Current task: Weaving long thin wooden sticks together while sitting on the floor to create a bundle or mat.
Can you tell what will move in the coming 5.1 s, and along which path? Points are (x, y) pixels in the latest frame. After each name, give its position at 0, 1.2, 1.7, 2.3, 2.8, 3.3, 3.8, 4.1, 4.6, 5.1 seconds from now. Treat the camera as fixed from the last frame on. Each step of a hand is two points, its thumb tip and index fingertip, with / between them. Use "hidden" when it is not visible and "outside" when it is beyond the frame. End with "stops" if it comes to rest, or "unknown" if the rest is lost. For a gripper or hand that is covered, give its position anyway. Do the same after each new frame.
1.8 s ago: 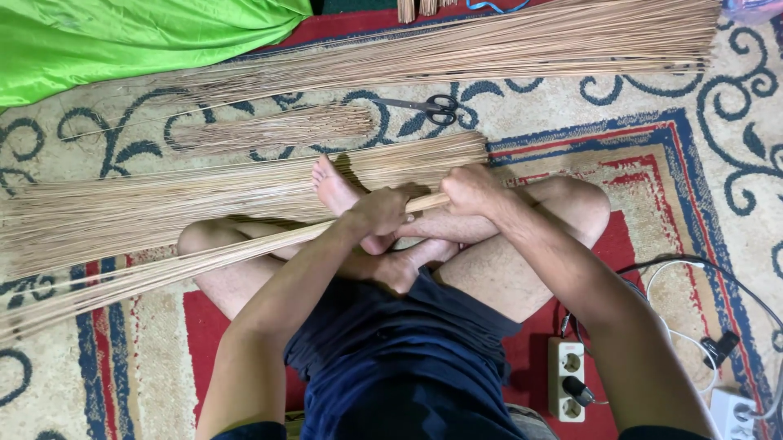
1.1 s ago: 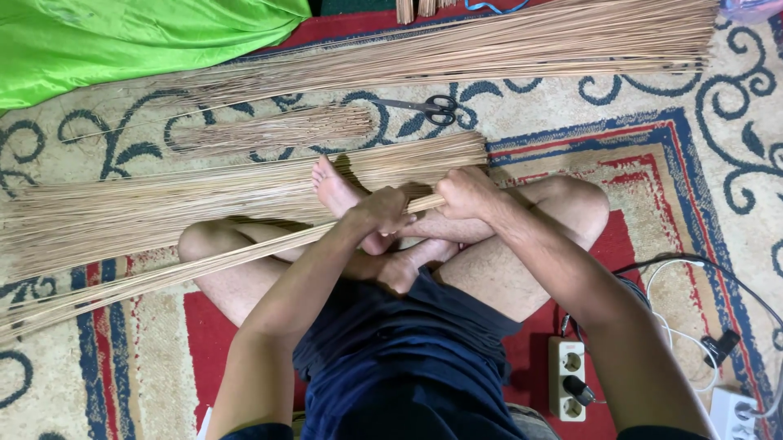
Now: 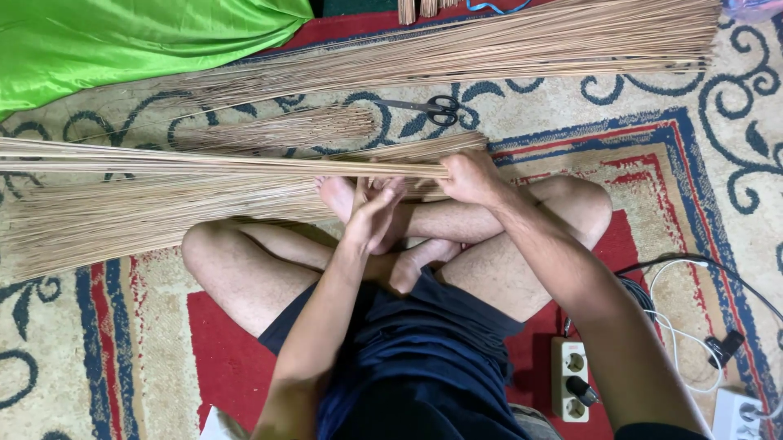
bundle of thin wooden sticks: (220, 164) (212, 176) (215, 168) (215, 183) (216, 203) (214, 169) (214, 197) (214, 188) (216, 198) (218, 198)
left hand: (394, 189)/(376, 170) (319, 165)/(339, 182) (321, 165)/(347, 189) (307, 158)/(329, 178) (313, 162)/(332, 184) (315, 154)/(334, 186) (308, 159)/(330, 185) (304, 160)/(333, 183) (301, 169)/(323, 192) (292, 173)/(315, 193)
right hand: (436, 184)/(447, 179) (425, 205)/(433, 201) (414, 220)/(438, 221) (432, 164)/(420, 149) (482, 126)/(424, 132) (415, 217)/(427, 210) (419, 196)/(422, 189) (418, 194)/(421, 188) (434, 137)/(434, 140) (437, 145)/(434, 145)

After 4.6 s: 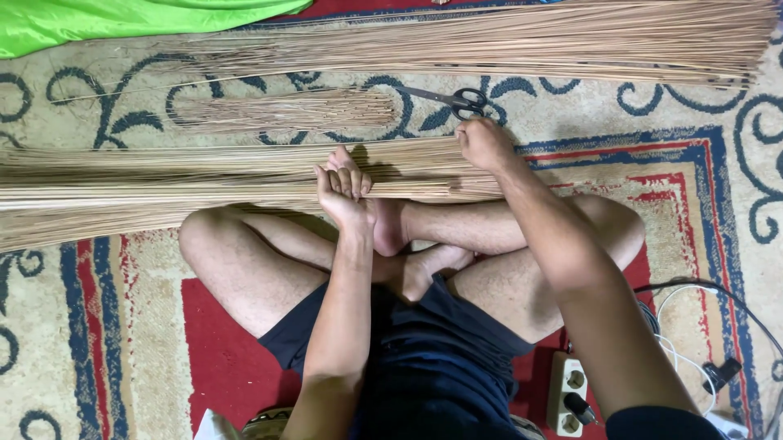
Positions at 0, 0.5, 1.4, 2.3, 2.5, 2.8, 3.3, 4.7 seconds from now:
bundle of thin wooden sticks: (220, 193) (222, 192) (216, 196) (213, 190) (206, 188) (203, 185) (205, 180) (218, 200)
few loose thin sticks: hidden hidden (313, 80) (212, 172) (205, 169) hidden hidden hidden
left hand: (315, 166)/(337, 194) (304, 169)/(328, 193) (317, 170)/(343, 195) (306, 194)/(358, 200) (306, 192)/(361, 192) (305, 204)/(359, 193) (325, 173)/(336, 158) (314, 175)/(348, 188)
right hand: (458, 138)/(457, 141) (458, 145)/(455, 144) (497, 155)/(487, 149) (425, 205)/(413, 202) (424, 205)/(413, 204) (422, 203)/(411, 201) (416, 206)/(411, 204) (531, 146)/(474, 130)

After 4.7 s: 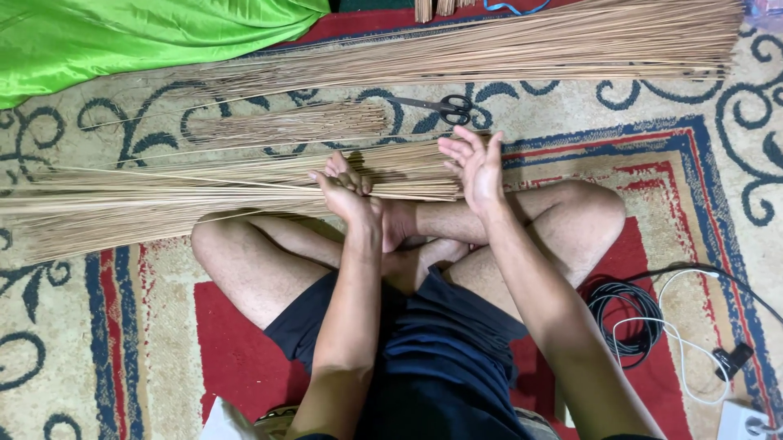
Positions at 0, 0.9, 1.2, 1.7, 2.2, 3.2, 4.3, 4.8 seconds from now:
bundle of thin wooden sticks: (220, 197) (216, 194) (211, 229) (216, 240) (212, 255) (213, 248) (214, 252) (223, 251)
left hand: (307, 173)/(337, 182) (415, 207)/(414, 216) (427, 205)/(419, 164) (399, 214)/(397, 211) (423, 216)/(405, 206) (408, 213)/(400, 212) (395, 214)/(387, 214) (414, 218)/(406, 216)
right hand: (505, 134)/(453, 126) (450, 190)/(445, 175) (451, 185)/(451, 178) (445, 210)/(452, 203) (451, 189)/(452, 183) (449, 187)/(458, 184) (536, 114)/(492, 118) (489, 130)/(436, 145)

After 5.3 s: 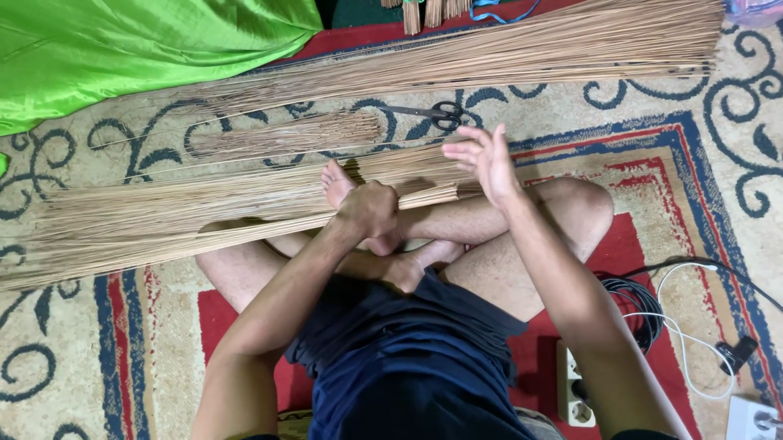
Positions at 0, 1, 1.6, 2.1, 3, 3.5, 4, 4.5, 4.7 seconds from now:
bundle of thin wooden sticks: (223, 238) (218, 262) (218, 255) (222, 269) (228, 256) stops
left hand: (393, 215)/(387, 214) (408, 225)/(393, 219) (395, 215)/(392, 214) (417, 217)/(397, 219) (397, 206)/(383, 209) stops
right hand: (506, 123)/(456, 128) (436, 199)/(436, 193) (432, 209)/(441, 207) (426, 194)/(435, 192) (435, 151)/(431, 147) (434, 150)/(431, 152) (434, 149)/(433, 147) (436, 149)/(436, 148) (440, 142)/(436, 143)

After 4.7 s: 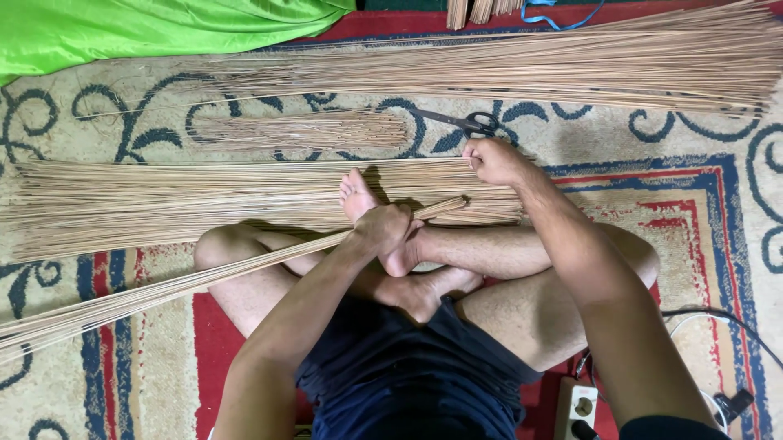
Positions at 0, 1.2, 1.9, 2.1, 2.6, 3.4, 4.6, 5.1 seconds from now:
bundle of thin wooden sticks: (226, 271) (239, 357) (245, 359) (252, 351) (254, 348) (231, 311) (224, 262) (224, 240)
few loose thin sticks: (263, 163) (235, 343) (262, 330) (267, 326) hidden hidden hidden hidden
left hand: (419, 225)/(402, 222) (434, 247)/(422, 254) (425, 208)/(414, 220) (423, 207)/(413, 218) (440, 215)/(418, 231) (437, 260)/(412, 254) (426, 250)/(405, 243) (420, 245)/(409, 237)
right hand: (472, 162)/(466, 162) (464, 242)/(457, 236) (488, 191)/(492, 182) (477, 191)/(498, 173) (462, 189)/(476, 173) (553, 165)/(508, 158) (526, 163)/(466, 166) (446, 251)/(446, 212)

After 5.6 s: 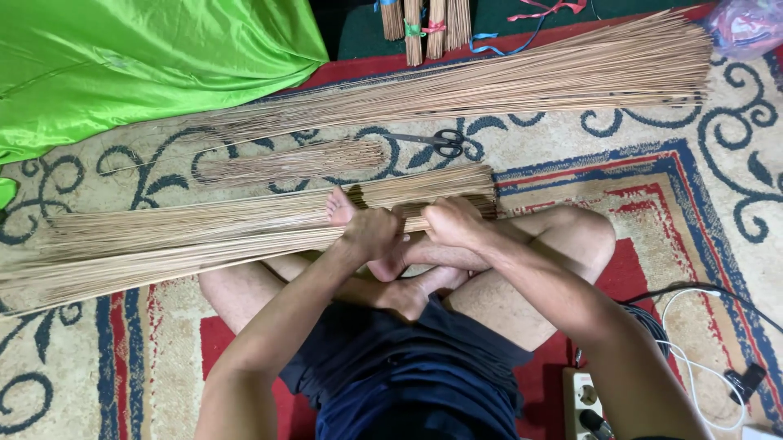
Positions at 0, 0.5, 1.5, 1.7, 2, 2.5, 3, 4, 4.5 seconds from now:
bundle of thin wooden sticks: (220, 252) (224, 261) (228, 255) (220, 251) (221, 268) (224, 273) (229, 266) stops
left hand: (402, 239)/(392, 223) (410, 239)/(395, 239) (404, 236)/(397, 234) (393, 224)/(394, 228) (407, 241)/(393, 240) (384, 238)/(385, 235) (400, 252)/(399, 247) (398, 242)/(391, 244) (392, 253)/(385, 253)
right hand: (429, 233)/(436, 230) (430, 226)/(434, 211) (434, 226)/(434, 215) (435, 231)/(441, 224) (431, 221)/(435, 216) (518, 143)/(475, 146) (480, 160)/(434, 170) (484, 161)/(432, 170) (417, 218)/(419, 197)

